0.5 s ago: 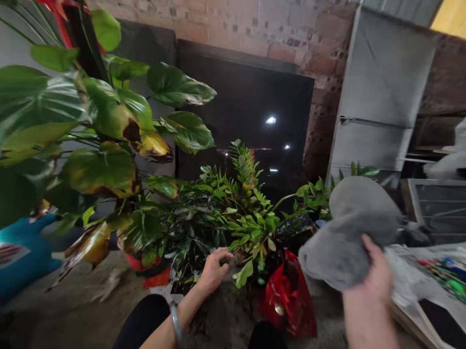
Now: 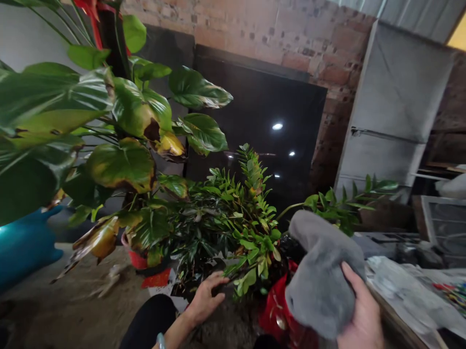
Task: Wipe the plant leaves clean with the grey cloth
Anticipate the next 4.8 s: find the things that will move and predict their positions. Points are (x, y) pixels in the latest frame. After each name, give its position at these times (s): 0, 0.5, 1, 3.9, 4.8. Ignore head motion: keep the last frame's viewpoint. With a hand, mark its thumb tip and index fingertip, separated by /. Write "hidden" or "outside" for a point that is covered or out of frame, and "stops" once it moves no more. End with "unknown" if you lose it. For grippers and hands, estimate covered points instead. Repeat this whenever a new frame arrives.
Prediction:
grey cloth: (324, 274) (303, 293) (228, 316) (171, 336) (209, 245)
left hand: (218, 298)/(229, 282) (221, 298)/(231, 284) (231, 299)/(236, 290) (156, 343)/(158, 328) (204, 243)/(204, 236)
right hand: (333, 265)/(329, 265) (308, 282)/(304, 282) (235, 308)/(230, 315) (198, 275)/(191, 270) (227, 247)/(232, 256)

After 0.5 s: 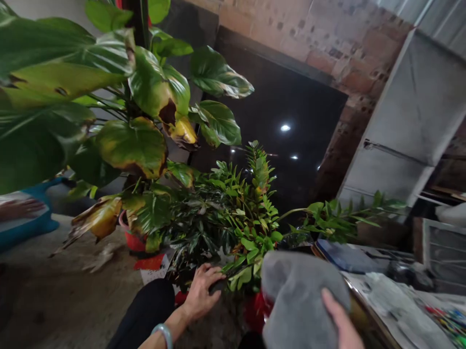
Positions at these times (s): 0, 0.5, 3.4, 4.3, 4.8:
grey cloth: (302, 301) (222, 312) (164, 325) (212, 240) (209, 244)
left hand: (215, 292)/(225, 279) (227, 295)/(231, 286) (149, 330)/(151, 315) (208, 237)/(208, 229) (213, 236)/(212, 231)
right hand: (309, 291)/(304, 290) (231, 305)/(223, 311) (201, 270)/(193, 263) (228, 243)/(230, 252) (233, 249)/(234, 256)

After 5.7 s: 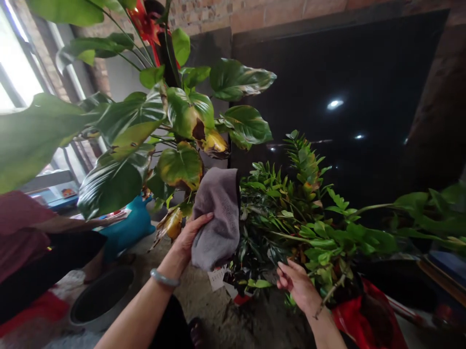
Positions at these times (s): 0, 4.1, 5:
grey cloth: (216, 219) (282, 240) (301, 247)
left hand: (216, 217)/(217, 214) (286, 226)/(283, 211) (295, 245)/(297, 238)

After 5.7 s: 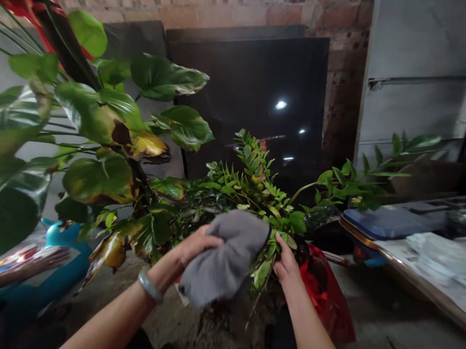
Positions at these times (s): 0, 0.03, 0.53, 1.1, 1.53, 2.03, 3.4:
grey cloth: (224, 256) (224, 241) (213, 255) (189, 249) (177, 314) (176, 327) (135, 257)
left hand: (223, 242)/(228, 233) (222, 230)/(225, 221) (208, 245)/(214, 233) (179, 247)/(186, 232) (168, 296)/(178, 278) (165, 308)/(171, 292) (131, 259)/(126, 253)

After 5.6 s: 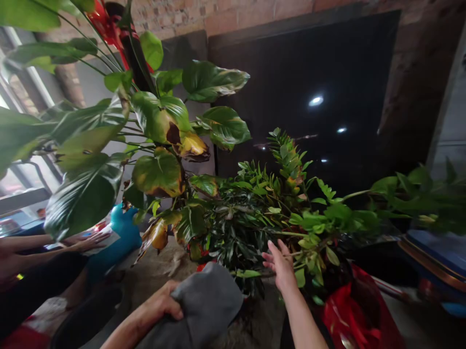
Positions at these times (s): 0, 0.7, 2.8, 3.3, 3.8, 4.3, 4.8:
grey cloth: hidden (228, 211) (264, 241) (253, 260) (240, 295) (236, 278) (233, 258)
right hand: (268, 241)/(274, 241) (267, 258)/(269, 265) unknown

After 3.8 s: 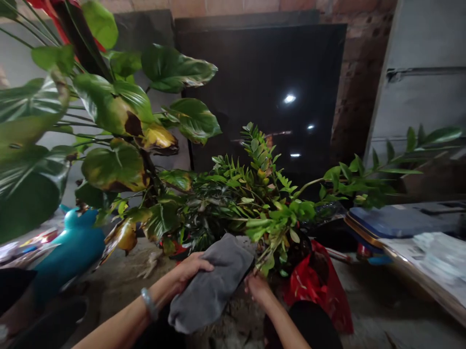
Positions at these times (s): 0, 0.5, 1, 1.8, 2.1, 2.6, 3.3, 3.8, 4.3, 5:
grey cloth: (211, 281) (207, 266) (204, 248) (210, 245) (218, 242) (207, 233) (189, 302) (178, 289) (163, 262) (168, 311)
left hand: (212, 270)/(217, 263) (206, 253)/(208, 245) (199, 244)/(200, 237) (206, 238)/(208, 229) (220, 234)/(219, 229) (208, 234)/(206, 229) (196, 284)/(191, 280) (184, 265)/(181, 265) (166, 251)/(163, 250) (167, 274)/(173, 275)

